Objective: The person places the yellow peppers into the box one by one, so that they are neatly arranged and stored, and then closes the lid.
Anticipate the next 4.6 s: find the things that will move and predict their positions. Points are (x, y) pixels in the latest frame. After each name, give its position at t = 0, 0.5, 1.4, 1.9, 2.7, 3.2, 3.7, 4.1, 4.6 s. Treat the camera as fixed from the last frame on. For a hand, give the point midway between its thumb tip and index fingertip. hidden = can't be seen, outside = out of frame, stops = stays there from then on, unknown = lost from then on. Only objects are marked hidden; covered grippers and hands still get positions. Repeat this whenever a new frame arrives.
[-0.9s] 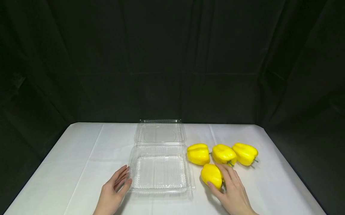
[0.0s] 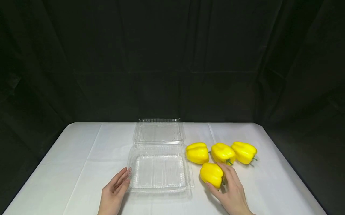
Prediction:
yellow bell pepper: (211, 176) (212, 175) (212, 174) (211, 172) (206, 166) (199, 164) (192, 161) (187, 160) (181, 159)
right hand: (215, 169) (216, 169) (217, 169) (217, 166) (213, 160) (207, 159) (200, 157) (194, 156) (189, 154)

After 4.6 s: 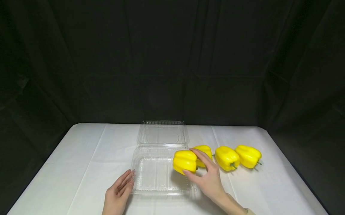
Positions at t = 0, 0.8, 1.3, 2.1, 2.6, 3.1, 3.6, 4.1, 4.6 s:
yellow bell pepper: (185, 162) (181, 162) (179, 160) (176, 162) stops
right hand: (193, 157) (189, 156) (186, 155) (182, 158) (182, 160) (182, 159) stops

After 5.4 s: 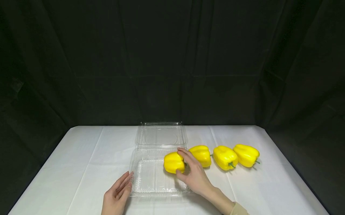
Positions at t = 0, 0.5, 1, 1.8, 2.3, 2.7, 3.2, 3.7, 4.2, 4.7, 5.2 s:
right hand: (183, 158) (185, 158) (190, 158) (205, 157) (214, 157) (219, 156) (227, 156) (236, 155) (245, 154) (249, 153) (250, 152)

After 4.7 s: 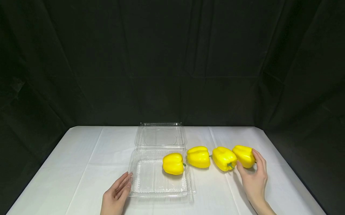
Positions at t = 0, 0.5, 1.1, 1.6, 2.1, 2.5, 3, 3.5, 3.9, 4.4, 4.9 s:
right hand: (248, 154) (249, 153) (251, 153) (253, 153) (253, 153) (253, 153) (252, 152) (252, 152) (252, 152) (253, 153) (256, 151)

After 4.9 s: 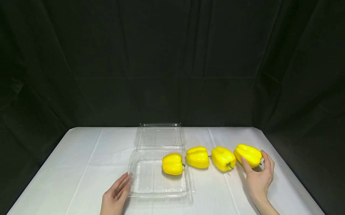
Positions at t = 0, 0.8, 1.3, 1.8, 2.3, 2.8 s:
yellow bell pepper: (249, 156) (248, 154) (246, 152) (238, 151) (228, 153) (215, 155)
right hand: (254, 151) (255, 150) (253, 149) (245, 149) (235, 151) (223, 153)

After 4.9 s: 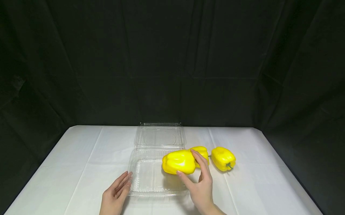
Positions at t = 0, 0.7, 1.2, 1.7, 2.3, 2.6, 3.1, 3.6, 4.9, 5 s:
yellow bell pepper: (180, 162) (169, 164) (161, 167) (153, 168) (147, 168) (148, 170) (148, 174) (149, 174) (148, 169) (148, 168)
right hand: (190, 159) (179, 160) (171, 162) (163, 162) (156, 161) (156, 163) (156, 167) (156, 168) (161, 164) (162, 164)

